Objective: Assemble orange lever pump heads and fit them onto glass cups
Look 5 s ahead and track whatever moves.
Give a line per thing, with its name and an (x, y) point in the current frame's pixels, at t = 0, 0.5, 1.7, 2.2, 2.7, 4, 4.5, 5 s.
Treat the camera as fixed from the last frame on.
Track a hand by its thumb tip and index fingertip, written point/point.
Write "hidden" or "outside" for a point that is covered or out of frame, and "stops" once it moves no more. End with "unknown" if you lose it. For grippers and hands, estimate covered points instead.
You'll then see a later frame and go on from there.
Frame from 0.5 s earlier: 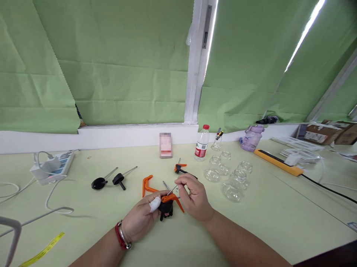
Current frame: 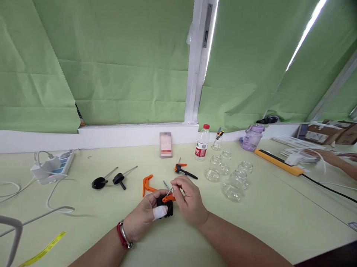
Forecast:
black pump head with orange lever and metal tube: (165, 205) (164, 206) (163, 209) (163, 209) (163, 209) (161, 208) (159, 208) (158, 199)
metal bolt: (169, 193) (165, 197) (163, 202) (163, 202) (162, 204) hidden hidden hidden
left hand: (168, 206)/(172, 193) (171, 216)/(173, 194) (174, 219)/(178, 199) (172, 220)/(176, 200) (173, 220)/(177, 203) (173, 219)/(175, 207) (175, 218)/(177, 201) (168, 203)/(169, 190)
right hand: (176, 188)/(170, 185) (175, 195)/(168, 191) (172, 201)/(163, 198) (173, 201)/(163, 199) (171, 204)/(161, 200) (165, 204)/(161, 208) (164, 206)/(159, 212) (168, 199)/(163, 201)

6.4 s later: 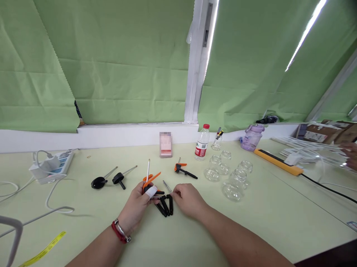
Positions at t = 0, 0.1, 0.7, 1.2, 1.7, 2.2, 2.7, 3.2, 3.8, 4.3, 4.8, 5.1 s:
black pump head with orange lever and metal tube: (148, 188) (147, 188) (148, 188) (149, 188) (148, 191) (148, 191) (149, 191) (149, 191) (150, 189) (152, 186) (157, 184) (157, 183)
black plastic handle: (171, 205) (171, 206) (172, 199) (173, 197) (169, 194) (166, 195) (166, 195) (166, 195) (164, 196) (162, 197) (165, 202) (165, 204)
left hand: (157, 186)/(156, 186) (156, 184)/(155, 186) (156, 185)/(154, 186) (157, 185)/(155, 187) (161, 196)/(156, 185) (160, 196)/(156, 186) (159, 196)/(156, 183) (159, 196)/(156, 183) (158, 196)/(153, 178) (164, 207)/(152, 179) (168, 212)/(157, 172) (168, 214)/(156, 173)
right hand: (172, 192)/(174, 200) (171, 198)/(175, 203) (176, 204)/(177, 204) (172, 200)/(173, 200) (172, 197)/(167, 197) (172, 199)/(167, 198) (172, 199)/(166, 199) (172, 198)/(166, 200) (168, 202)/(163, 202) (163, 201)/(162, 203) stops

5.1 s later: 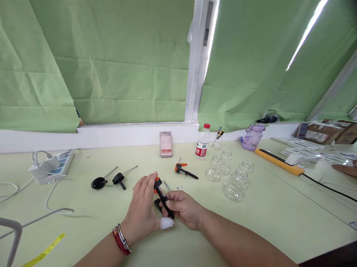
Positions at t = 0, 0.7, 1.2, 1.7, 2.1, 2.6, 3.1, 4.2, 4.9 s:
black pump head with orange lever and metal tube: (157, 184) (156, 184) (157, 186) (156, 191) (150, 197) (151, 211) (153, 216) (158, 224) (159, 224)
black plastic handle: (166, 205) (165, 209) (165, 209) (161, 209) (157, 201) hidden hidden hidden hidden
small metal nut: hidden (181, 188) (181, 188) (181, 188) (181, 188) (181, 188) (183, 190) (162, 214) hidden
left hand: (169, 215)/(157, 173) (172, 219)/(163, 177) (171, 217)/(163, 177) (168, 220)/(160, 182) (162, 206)/(159, 182) (153, 194)/(161, 195) (153, 195)/(163, 197) (161, 208)/(164, 211) (162, 208)/(165, 210)
right hand: (165, 202)/(162, 206) (164, 204)/(160, 208) (164, 203)/(157, 208) (162, 208)/(153, 219) (178, 181)/(176, 186) (182, 188)/(180, 188) (184, 190)/(184, 191) (161, 215)/(159, 215) (159, 219)/(160, 216)

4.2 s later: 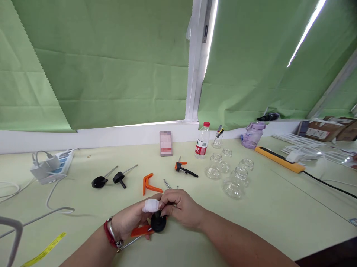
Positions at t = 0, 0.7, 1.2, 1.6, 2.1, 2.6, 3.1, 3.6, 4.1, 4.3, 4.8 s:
black pump head with orange lever and metal tube: (158, 222) (158, 222) (158, 222) (158, 223) (158, 222) (156, 213) (158, 199) (164, 191) (160, 191) (156, 188) (155, 203)
black plastic handle: hidden hidden hidden hidden hidden hidden (162, 210) (169, 216) (166, 208) (161, 205) hidden
small metal nut: (161, 212) hidden hidden hidden hidden (163, 199) hidden hidden hidden hidden (165, 190)
left hand: (160, 206)/(163, 209) (162, 206)/(165, 208) (162, 208)/(165, 209) (161, 207)/(166, 208) (162, 207)/(166, 209) (157, 191)/(165, 196) (168, 214)/(163, 185) (175, 228)/(173, 187) (172, 215)/(167, 181) (169, 214)/(160, 179) (154, 193)/(159, 185)
right hand: (161, 213)/(159, 214) (159, 218)/(160, 214) (159, 219)/(160, 214) (160, 217)/(160, 214) (160, 216)/(157, 214) (162, 201)/(166, 205) (160, 203)/(160, 203) (165, 193)/(163, 191) (165, 191)/(162, 191) (168, 189)/(166, 188) (172, 185)/(170, 185)

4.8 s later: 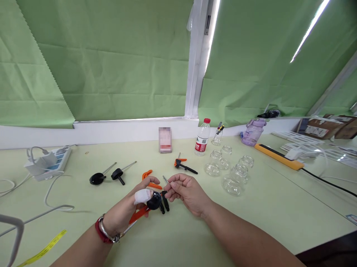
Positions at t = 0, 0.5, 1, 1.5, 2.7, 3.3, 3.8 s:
black pump head with orange lever and metal tube: (154, 201) (158, 216) stops
small metal nut: (165, 188) (163, 206) hidden hidden hidden hidden hidden
left hand: (153, 190)/(158, 183) (163, 204)/(161, 205) (164, 204)/(162, 205) (165, 206)/(164, 207) stops
right hand: (171, 183)/(170, 183) (163, 207)/(161, 205) (161, 214)/(161, 209) (161, 215)/(161, 209) (162, 212)/(160, 211) stops

